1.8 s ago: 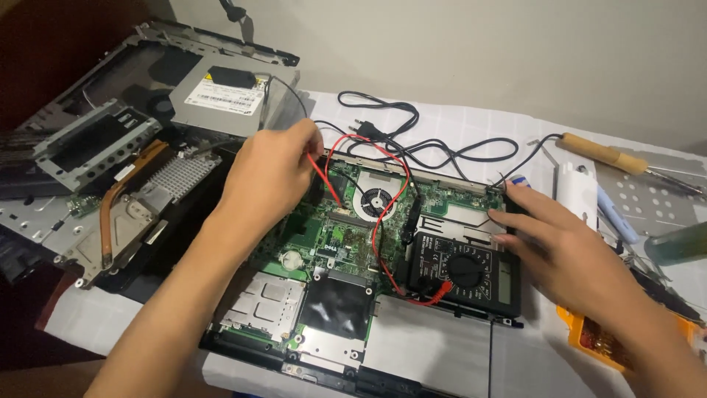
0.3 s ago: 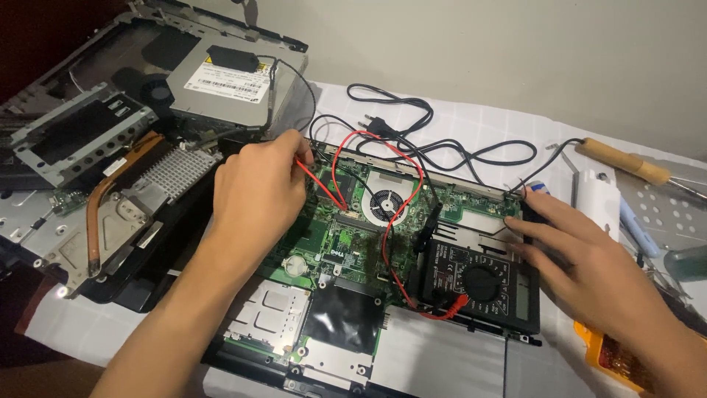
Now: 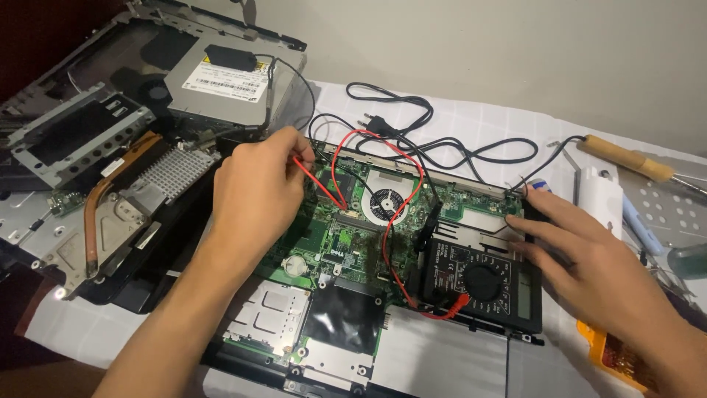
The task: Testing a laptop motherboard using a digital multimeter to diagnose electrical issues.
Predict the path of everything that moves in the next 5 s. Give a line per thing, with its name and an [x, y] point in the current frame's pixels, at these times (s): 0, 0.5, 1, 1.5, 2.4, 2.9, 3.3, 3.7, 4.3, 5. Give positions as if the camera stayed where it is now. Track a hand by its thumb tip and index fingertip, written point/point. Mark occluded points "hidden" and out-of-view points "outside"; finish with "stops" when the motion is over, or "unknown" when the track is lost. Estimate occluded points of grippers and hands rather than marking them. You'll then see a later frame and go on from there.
red and black test leads: [340, 189] [341, 189] [351, 189] [359, 189] [360, 193] stops
left hand: [287, 170]/[304, 166] [316, 162]/[319, 164] [330, 162]/[329, 166] [330, 172]/[339, 166] [322, 174]/[343, 167] [316, 175]/[327, 169] [318, 176]/[329, 171] [313, 176]/[327, 169] [314, 177]/[328, 174] [318, 180]/[334, 176]

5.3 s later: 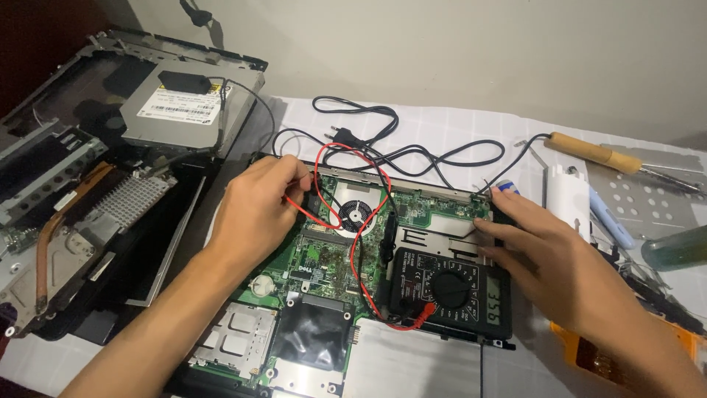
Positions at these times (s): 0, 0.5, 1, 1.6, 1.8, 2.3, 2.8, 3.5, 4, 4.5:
left hand: [282, 196]/[300, 190] [281, 199]/[299, 191] [285, 196]/[300, 190] [288, 193]/[298, 189] [283, 198]/[299, 190] [277, 188]/[287, 178] [262, 189]/[261, 175] [262, 193]/[265, 180] stops

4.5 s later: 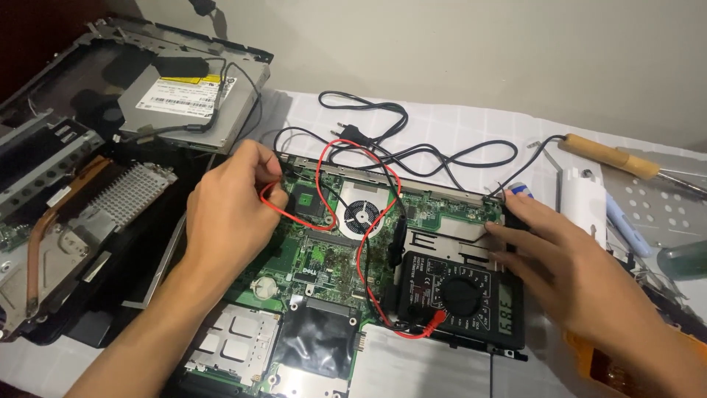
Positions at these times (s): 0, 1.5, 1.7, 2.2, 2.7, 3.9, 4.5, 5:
left hand: [268, 197]/[271, 178] [267, 203]/[271, 183] [267, 199]/[272, 181] [238, 204]/[262, 169] [266, 184]/[271, 171] [247, 190]/[263, 176] [268, 183]/[271, 177] [270, 182]/[273, 178]

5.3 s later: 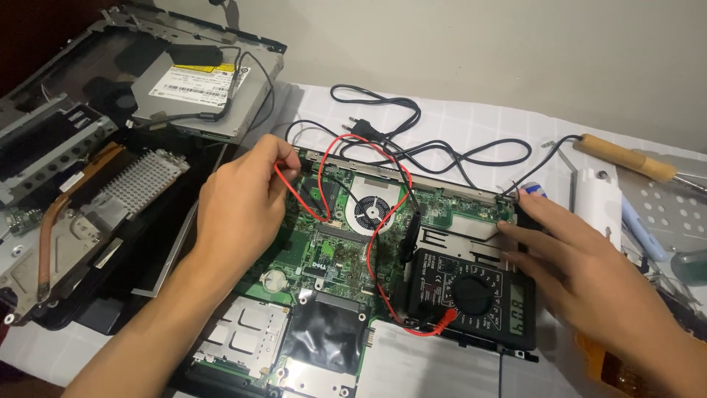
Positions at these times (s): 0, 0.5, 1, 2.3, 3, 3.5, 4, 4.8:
left hand: [283, 174]/[286, 171] [267, 185]/[286, 174] [266, 189]/[285, 179] [270, 200]/[279, 197] [273, 200]/[274, 184] [266, 197]/[269, 177] [267, 196]/[268, 179] [267, 199]/[273, 184]
right hand: [518, 262]/[502, 233] [518, 262]/[504, 233] [517, 262]/[503, 233] [520, 261]/[504, 234] [520, 261]/[503, 229] [590, 337]/[578, 338] [540, 322]/[509, 288] [521, 252]/[513, 240]

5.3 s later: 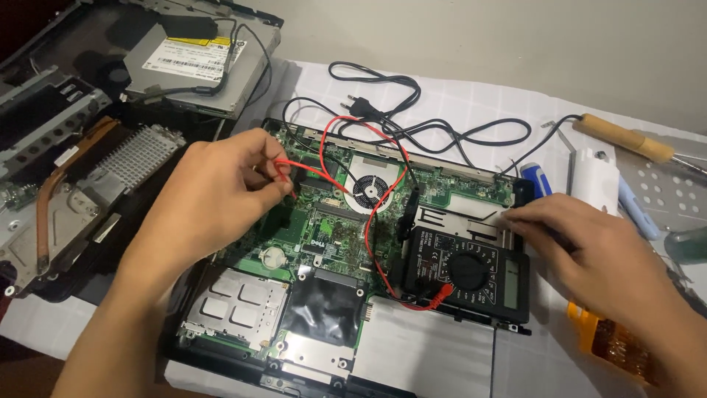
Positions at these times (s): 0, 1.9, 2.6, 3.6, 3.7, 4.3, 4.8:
black digital multimeter: [466, 273] [472, 268] [480, 274] [464, 276] [464, 276] [465, 277] [470, 298]
red and black test leads: [337, 180] [428, 189] stops
left hand: [279, 187]/[281, 181] [444, 251]/[484, 255] [498, 258]/[501, 277] [477, 285]/[495, 269] [482, 298]/[485, 265] [467, 279]/[472, 263] [494, 321]/[472, 287]
right hand: [521, 228]/[503, 221] outside [513, 349]/[526, 240] [498, 360]/[508, 245] [498, 358]/[508, 245] [496, 360]/[509, 244] [493, 391]/[511, 273]

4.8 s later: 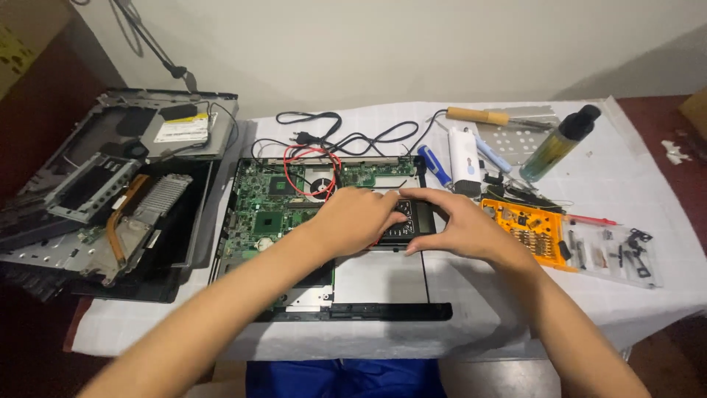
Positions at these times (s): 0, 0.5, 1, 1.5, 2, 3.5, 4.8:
black digital multimeter: [395, 221] [410, 207] [394, 237] [400, 248] [391, 259] [397, 276] [380, 265]
red and black test leads: [312, 172] [306, 192] [328, 223] [312, 246] [331, 247] [381, 272] [377, 280]
left hand: [398, 215]/[388, 206] [375, 268]/[344, 195] [342, 300]/[359, 291] [329, 328]/[365, 329] [329, 322]/[354, 321] [353, 336]/[322, 334] [357, 324]/[349, 327]
right hand: [407, 255]/[404, 189] [412, 245]/[436, 177] [391, 286]/[417, 205] [424, 293]/[413, 224] [468, 249]/[384, 245] [457, 278]/[375, 259] [353, 321]/[376, 210]

